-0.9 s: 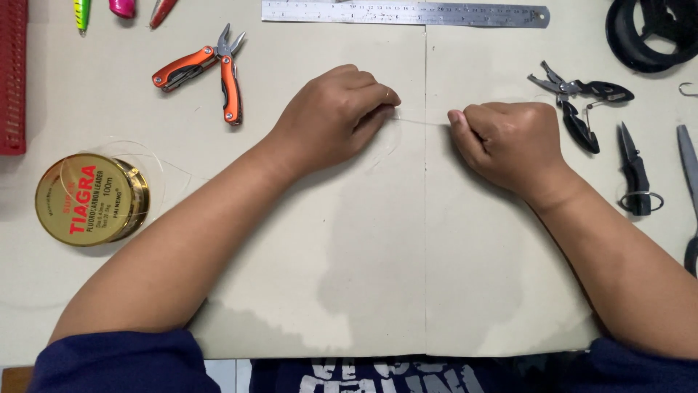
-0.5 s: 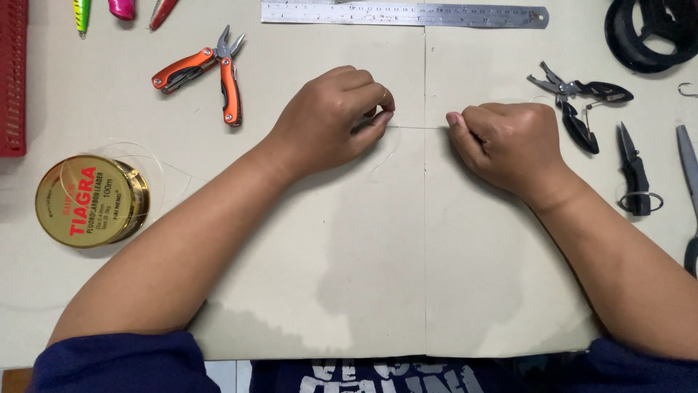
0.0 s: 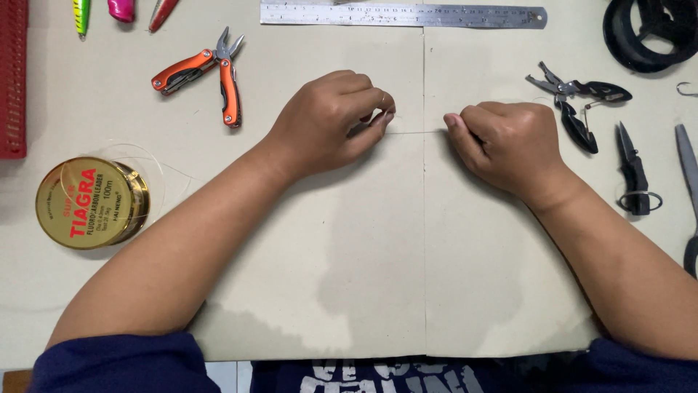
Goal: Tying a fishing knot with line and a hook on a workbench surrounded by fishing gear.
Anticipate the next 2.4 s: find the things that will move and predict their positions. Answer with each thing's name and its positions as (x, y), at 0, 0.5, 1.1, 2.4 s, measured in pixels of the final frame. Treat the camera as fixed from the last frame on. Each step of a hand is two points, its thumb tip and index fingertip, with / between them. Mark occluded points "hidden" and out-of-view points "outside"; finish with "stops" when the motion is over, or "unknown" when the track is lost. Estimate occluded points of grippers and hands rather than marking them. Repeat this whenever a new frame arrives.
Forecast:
clear fishing line: (416, 132) (415, 129) (417, 120) (549, 57)
left hand: (383, 113)/(386, 117) (370, 112)/(374, 112) (350, 57)/(375, 65) outside/(301, 15)
right hand: (454, 114)/(484, 145) (464, 109)/(495, 145) (472, 101)/(472, 113) (595, 54)/(577, 49)

